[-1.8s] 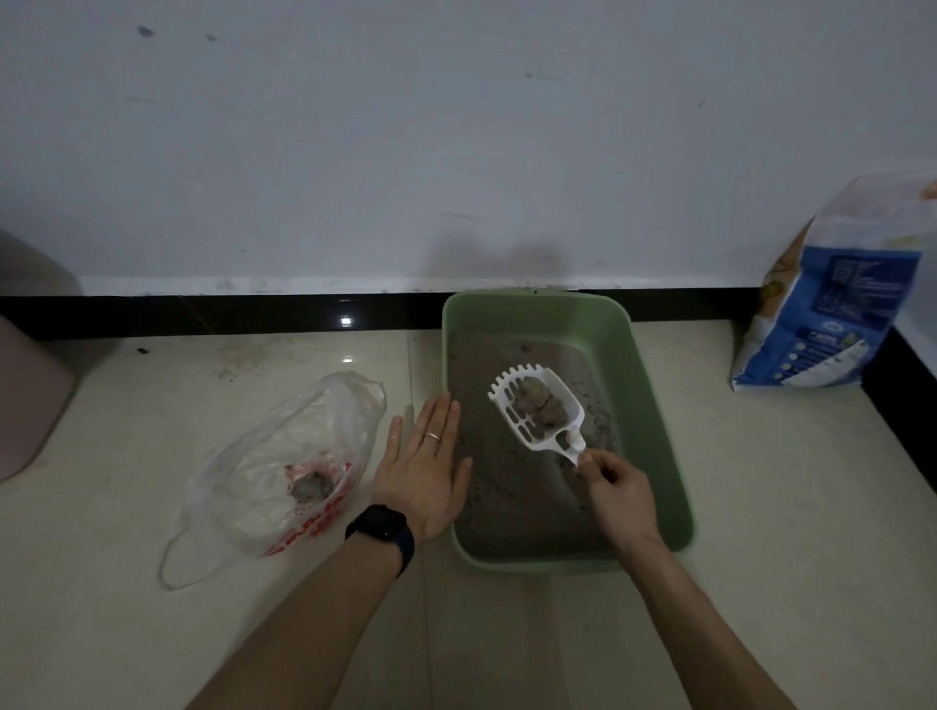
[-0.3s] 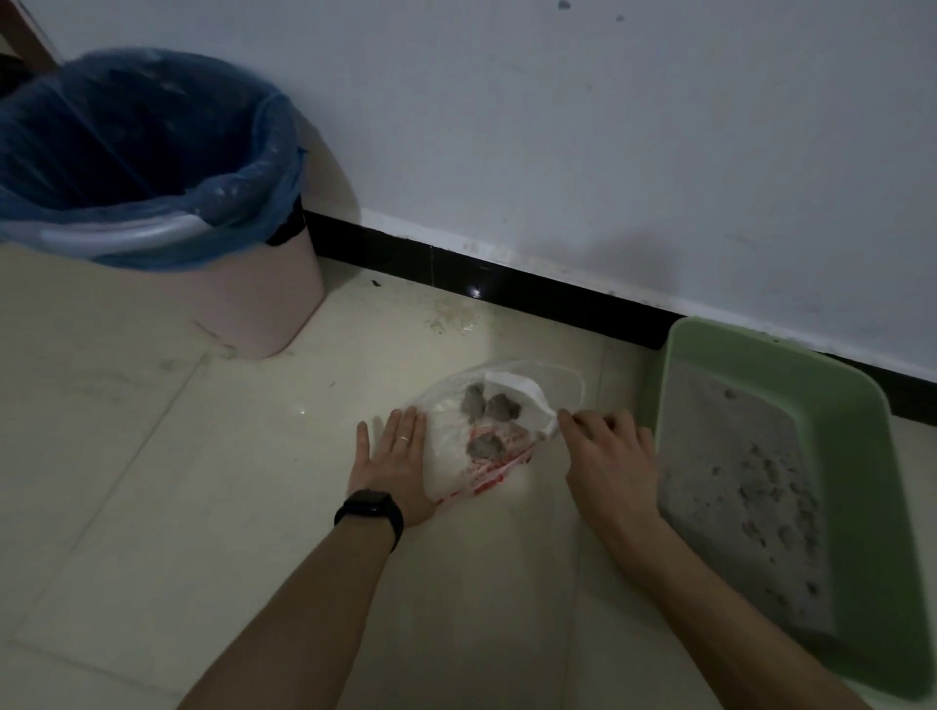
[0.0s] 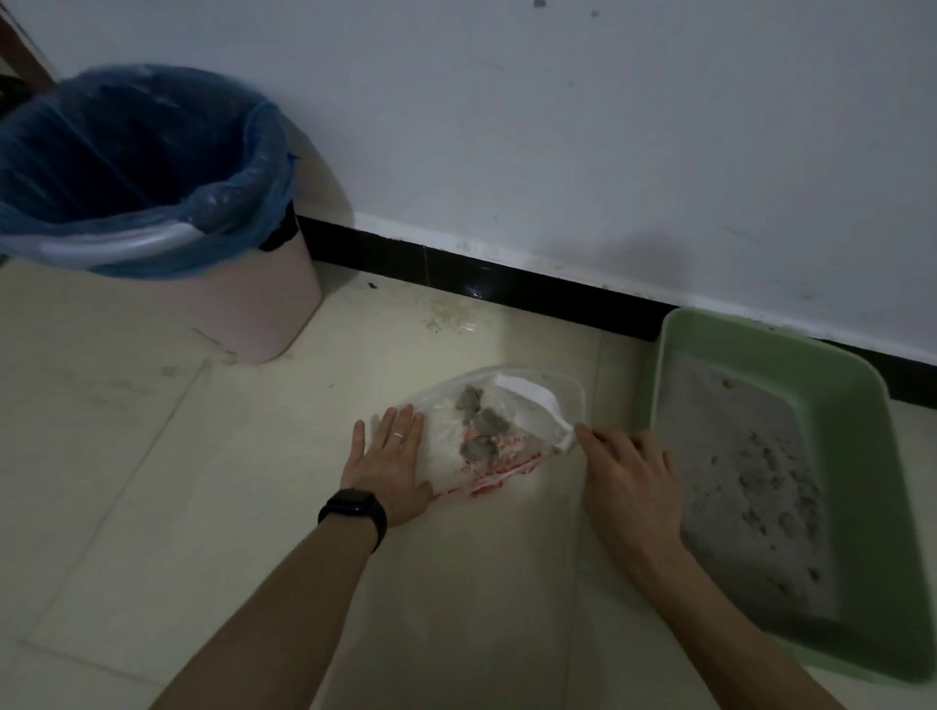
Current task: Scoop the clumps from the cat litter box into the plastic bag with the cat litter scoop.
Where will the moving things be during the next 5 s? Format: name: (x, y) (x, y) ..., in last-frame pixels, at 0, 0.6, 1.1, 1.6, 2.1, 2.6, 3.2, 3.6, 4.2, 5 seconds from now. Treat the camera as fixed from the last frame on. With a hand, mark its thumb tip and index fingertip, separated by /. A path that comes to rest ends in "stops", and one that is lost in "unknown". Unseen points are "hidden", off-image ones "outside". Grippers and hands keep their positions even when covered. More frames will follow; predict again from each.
white slotted litter scoop: (539, 407) (802, 504) (844, 571) (774, 425) (775, 428) (794, 427) (798, 469) (782, 461) (530, 427) (544, 415)
left hand: (433, 475)/(416, 406) (634, 452)/(623, 388) (700, 456)/(684, 393) (680, 471)/(678, 402) (680, 478)/(681, 404) (688, 475)/(681, 399) (679, 492)/(679, 423) (631, 444)/(627, 383) (452, 458)/(438, 392) (463, 462)/(434, 390)
right hand: (607, 468)/(590, 431) (840, 567)/(822, 565) (901, 620)/(885, 623) (787, 465)/(783, 466) (791, 461)/(781, 457) (807, 495)/(797, 483) (813, 540)/(804, 525) (805, 538)/(799, 519) (576, 468)/(561, 451) (609, 474)/(600, 442)

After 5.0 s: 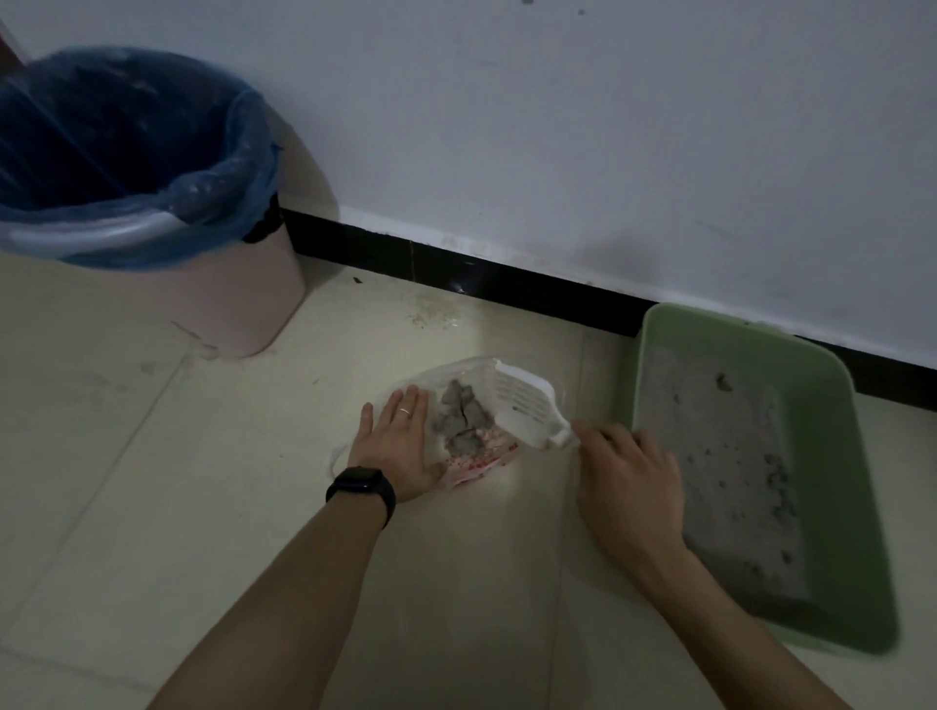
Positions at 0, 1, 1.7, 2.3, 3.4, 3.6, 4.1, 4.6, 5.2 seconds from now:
white slotted litter scoop: (530, 408) (756, 424) (748, 408) (752, 460) (513, 412) (520, 408) (781, 523) (837, 605) (794, 472)
left hand: (449, 456)/(421, 384) (665, 449)/(654, 383) (665, 451)/(653, 384) (654, 481)/(650, 416) (445, 477)/(410, 397) (442, 468)/(411, 396) (614, 461)/(609, 398) (679, 470)/(668, 403) (675, 433)/(667, 369)
right hand: (593, 465)/(584, 434) (772, 458)/(774, 462) (759, 460)/(749, 451) (772, 528)/(756, 510) (586, 459)/(572, 425) (596, 469)/(576, 436) (815, 591)/(818, 572) (906, 649)/(905, 639) (812, 509)/(818, 510)

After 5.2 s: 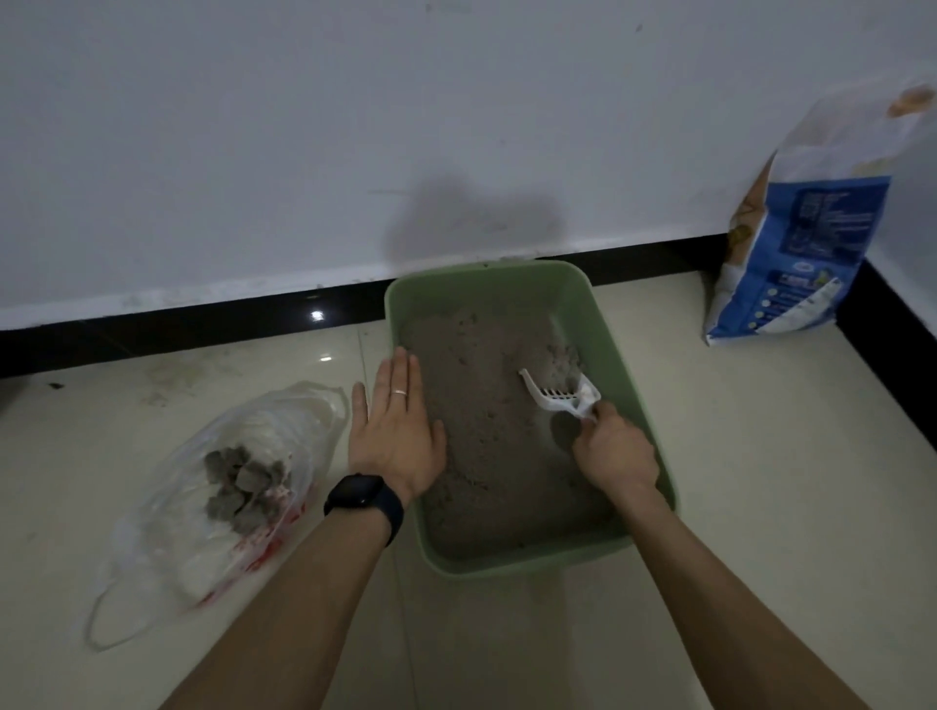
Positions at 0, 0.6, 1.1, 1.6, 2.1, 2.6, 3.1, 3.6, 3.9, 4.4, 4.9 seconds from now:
white slotted litter scoop: (565, 391) (548, 344) (526, 343) (543, 393) (515, 422) (303, 443) (224, 453) (245, 460) (436, 423) (626, 480) (595, 476)
left hand: (439, 410)/(407, 350) (442, 415)/(406, 349) (444, 423)/(412, 353) (435, 476)/(403, 403) (418, 481)/(392, 408) (156, 546)/(127, 485) (218, 585)/(138, 521) (202, 562)/(133, 505) (303, 491)/(248, 427) (430, 452)/(395, 395) (430, 460)/(393, 402)
right hand: (585, 420)/(596, 416) (566, 374)/(575, 356) (546, 391)/(553, 366) (566, 456)/(572, 424) (550, 483)/(548, 449) (362, 493)/(351, 457) (335, 506)/(280, 460) (336, 495)/(298, 463) (491, 459)/(492, 452) (666, 467)/(678, 458) (637, 470)/(642, 462)

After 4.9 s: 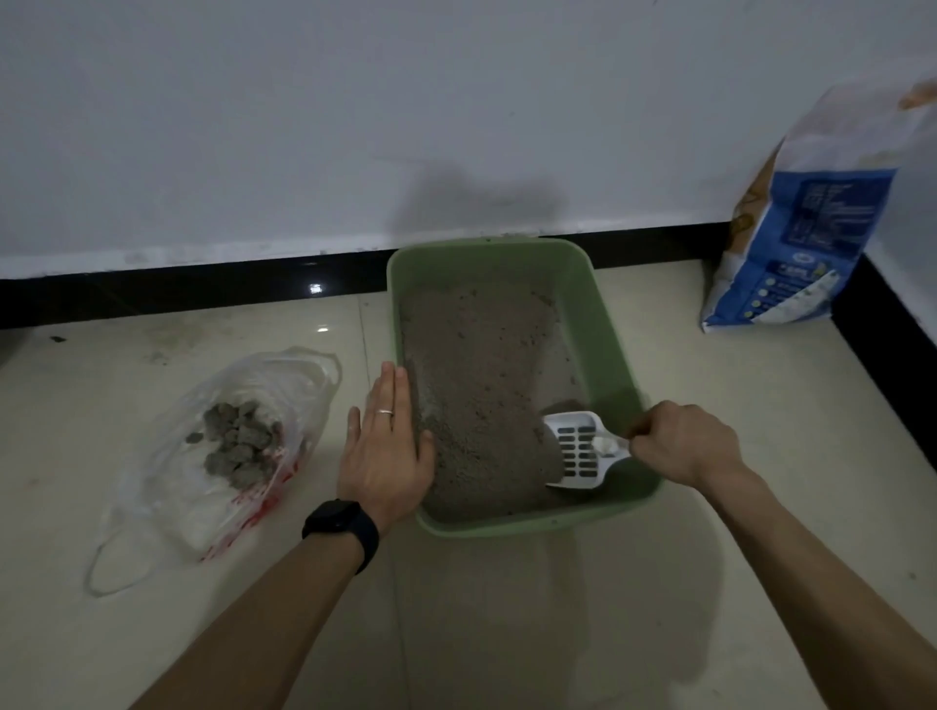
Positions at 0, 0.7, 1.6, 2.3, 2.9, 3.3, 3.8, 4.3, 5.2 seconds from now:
white slotted litter scoop: (584, 448) (481, 431) (511, 375) (396, 357) (232, 415) (228, 445) (509, 380) (522, 471) (520, 415)
left hand: (425, 425)/(391, 366) (419, 432)/(393, 367) (420, 420)/(390, 363) (218, 438)/(202, 378) (203, 548)/(135, 479) (143, 573)/(95, 496) (299, 432)/(270, 370) (413, 432)/(391, 376) (407, 431)/(393, 376)
right hand: (625, 442)/(631, 437) (518, 440)/(507, 432) (553, 421)/(552, 404) (456, 402)/(447, 385) (333, 448)/(296, 418) (326, 463)/(287, 436) (549, 424)/(542, 422) (552, 467)/(553, 471) (572, 455)/(568, 440)

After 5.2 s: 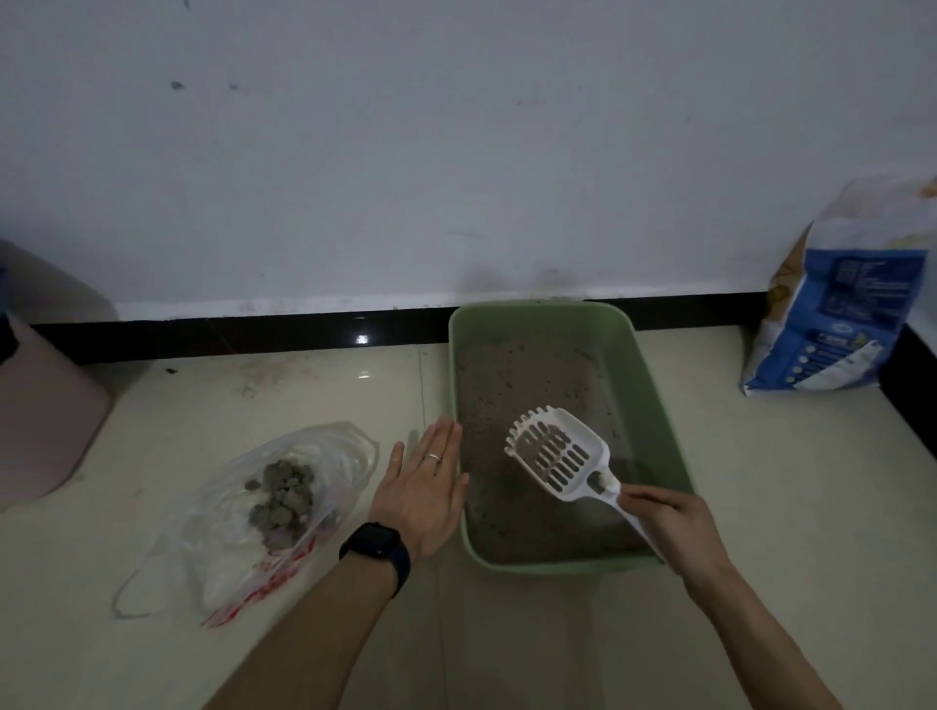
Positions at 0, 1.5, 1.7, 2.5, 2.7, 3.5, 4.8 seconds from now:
white slotted litter scoop: (567, 460) (433, 444) (348, 476) (273, 484) (316, 457) (616, 486) (585, 375)
left hand: (464, 467)/(453, 417) (268, 502)/(243, 446) (232, 566)/(196, 500) (237, 599)/(181, 518) (240, 582)/(192, 504) (477, 457)/(456, 402) (470, 450)/(464, 382)
right hand: (617, 501)/(612, 487) (482, 483)/(479, 466) (399, 504)/(392, 495) (359, 524)/(329, 492) (374, 494)/(364, 473) (664, 516)/(655, 508) (600, 401)/(605, 398)

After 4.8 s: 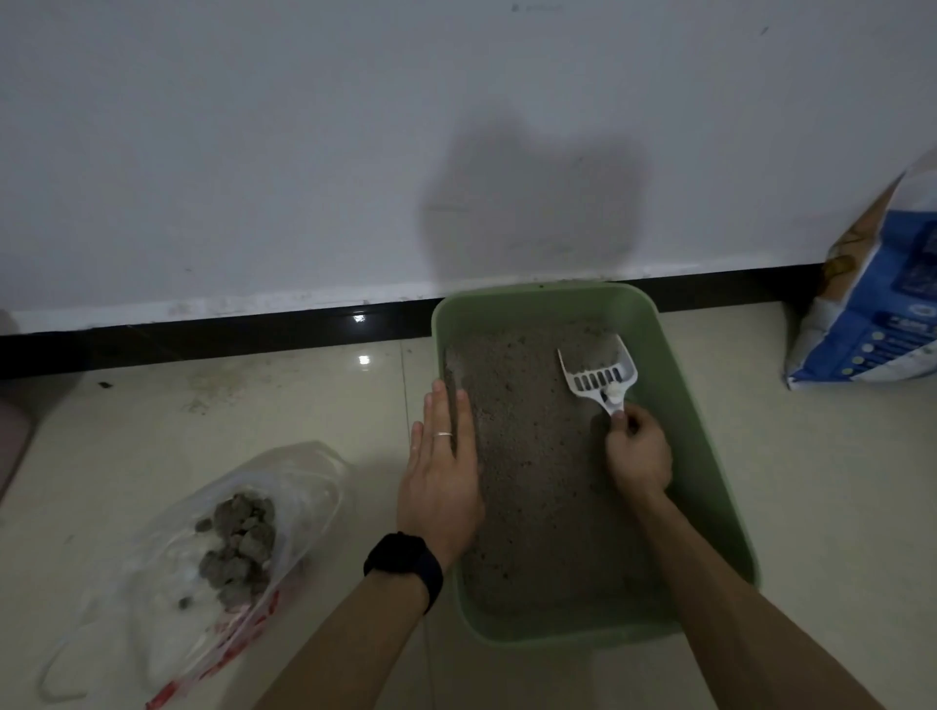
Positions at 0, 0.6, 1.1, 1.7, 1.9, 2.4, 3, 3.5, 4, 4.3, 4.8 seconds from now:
white slotted litter scoop: (602, 376) (579, 392) (492, 444) (242, 562) (217, 576) (245, 512) (646, 566) (676, 527) (540, 570) (559, 534) (568, 475)
left hand: (463, 479)/(452, 399) (470, 458)/(441, 395) (368, 516)/(346, 442) (176, 658)/(126, 569) (177, 676)/(119, 581) (188, 626)/(121, 544) (458, 518)/(431, 444) (455, 526)/(433, 456) stops
right hand: (621, 411)/(625, 403) (608, 448)/(597, 439) (534, 516)/(528, 495) (312, 598)/(303, 579) (316, 614)/(283, 583) (315, 565)/(316, 541) (695, 570)/(740, 594) (738, 507)/(740, 493) (592, 568)/(583, 570) (616, 552)/(607, 554) (631, 528)/(623, 526)

